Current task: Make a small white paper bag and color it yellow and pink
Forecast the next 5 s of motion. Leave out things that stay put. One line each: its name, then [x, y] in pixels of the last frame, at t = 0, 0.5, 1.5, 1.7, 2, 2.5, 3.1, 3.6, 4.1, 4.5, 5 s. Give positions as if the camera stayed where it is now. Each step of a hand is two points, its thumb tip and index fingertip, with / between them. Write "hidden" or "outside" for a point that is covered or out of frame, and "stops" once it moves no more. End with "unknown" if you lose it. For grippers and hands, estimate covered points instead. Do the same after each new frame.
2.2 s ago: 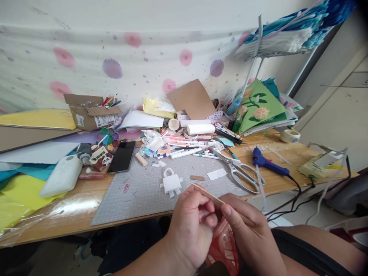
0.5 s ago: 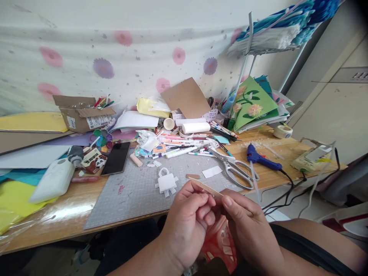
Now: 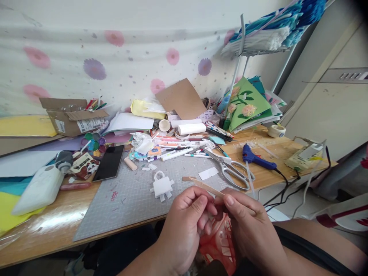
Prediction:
pointed wooden craft stick: [209, 189] [209, 199] [204, 201] [203, 203] [209, 200] [212, 200] [219, 205] stops
left hand: [210, 194]/[211, 202] [208, 192]/[212, 200] [204, 199]/[194, 204] [204, 204]/[193, 205] [199, 196]/[193, 204] [202, 194]/[197, 198] [209, 202]/[202, 201] [212, 197]/[204, 198] [210, 196]/[199, 194] [228, 216]/[216, 218] [209, 196]/[203, 196]
right hand: [222, 196]/[214, 213] [223, 225]/[213, 204] [221, 210]/[228, 231] [221, 211]/[229, 234] [228, 208]/[235, 230] [229, 210]/[234, 229] [238, 211]/[244, 233] [242, 211]/[243, 227] [238, 210]/[241, 226] [238, 211]/[239, 227] [235, 208]/[235, 223]

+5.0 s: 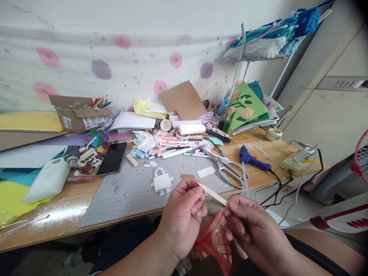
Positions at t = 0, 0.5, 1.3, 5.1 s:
pointed wooden craft stick: [214, 195] [212, 194] [214, 191] [196, 203]
left hand: [204, 189]/[199, 188] [203, 189]/[196, 188] [199, 187]/[201, 198] [196, 196]/[193, 200]

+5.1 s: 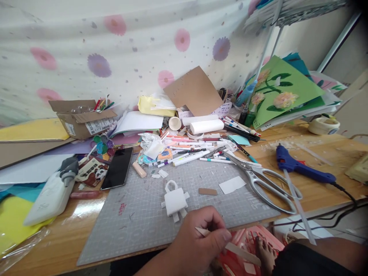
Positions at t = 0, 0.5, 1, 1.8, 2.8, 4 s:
pointed wooden craft stick: [229, 246] [226, 242] [224, 230] [237, 228] [236, 236] [236, 232]
left hand: [228, 235]/[223, 239] [227, 230]/[221, 234] [213, 210]/[213, 225] [219, 230]/[218, 229] [228, 238]/[216, 240] [229, 233]/[226, 243]

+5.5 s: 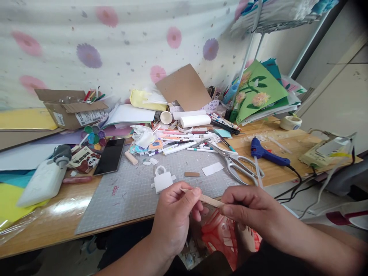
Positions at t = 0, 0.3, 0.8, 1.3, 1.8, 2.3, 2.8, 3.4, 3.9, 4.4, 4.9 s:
pointed wooden craft stick: [206, 199] [206, 201] [208, 205] [210, 211] [211, 214] [212, 221] [212, 228] [203, 232] [191, 223] [187, 235] [187, 269]
left hand: [201, 187]/[197, 200] [195, 183]/[196, 205] [195, 204]/[195, 206] [195, 213]/[195, 219] [191, 218]/[197, 228] [192, 227]/[198, 236] [195, 233]/[199, 240] [188, 235]/[192, 237] [181, 233]/[179, 237] [180, 238]/[170, 256] [184, 231]/[179, 243]
right hand: [218, 207]/[227, 219] [217, 210]/[228, 221] [223, 212]/[232, 221] [229, 213]/[236, 221] [231, 213]/[235, 222] [228, 214]/[235, 224] [229, 219]/[238, 228] [220, 221]/[229, 227] [204, 216]/[212, 221] [202, 217]/[206, 219] [203, 232]/[204, 234]

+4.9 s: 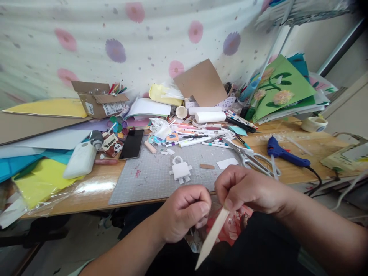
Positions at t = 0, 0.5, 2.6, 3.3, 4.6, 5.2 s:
pointed wooden craft stick: [214, 234] [222, 201] hidden hidden hidden [221, 157]
small white paper bag: [181, 169] [181, 169] [194, 159] [209, 166] [218, 154] [238, 145]
left hand: [212, 204]/[203, 216] [251, 258]/[260, 251] [194, 139]/[193, 139] [185, 141]/[185, 143] [208, 216]/[218, 208] [232, 243]/[230, 196]
right hand: [227, 208]/[229, 210] [240, 193]/[243, 195] [223, 167]/[213, 151] [212, 166]/[210, 152] [221, 152]/[222, 143] [242, 144]/[244, 136]

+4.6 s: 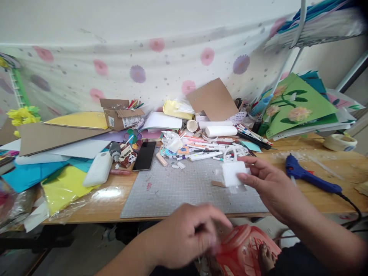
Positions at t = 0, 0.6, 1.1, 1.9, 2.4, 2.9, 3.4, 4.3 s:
small white paper bag: [234, 173] [256, 166] [261, 169] [266, 170] [269, 170] [265, 171] [267, 171] [268, 171]
small brown cardboard strip: [218, 184] [218, 184] [218, 184] [218, 184] [221, 183] [203, 179] hidden hidden
left hand: [227, 245]/[238, 237] outside/[248, 222] [206, 206]/[197, 178] [240, 236]/[250, 223] [221, 196]/[224, 188] [198, 181]/[200, 183] [214, 184]/[215, 184] [197, 187]/[195, 189]
right hand: [237, 173]/[238, 161] [260, 165]/[261, 156] [266, 169]/[266, 157] [272, 169]/[270, 158] [275, 171]/[273, 159] [270, 171]/[268, 159] [273, 171]/[273, 160] [273, 170]/[271, 158]

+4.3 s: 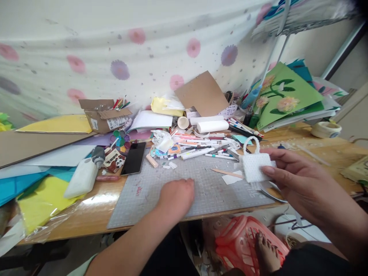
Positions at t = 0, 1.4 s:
left hand: [189, 188]/[187, 189] [212, 177]/[212, 179]

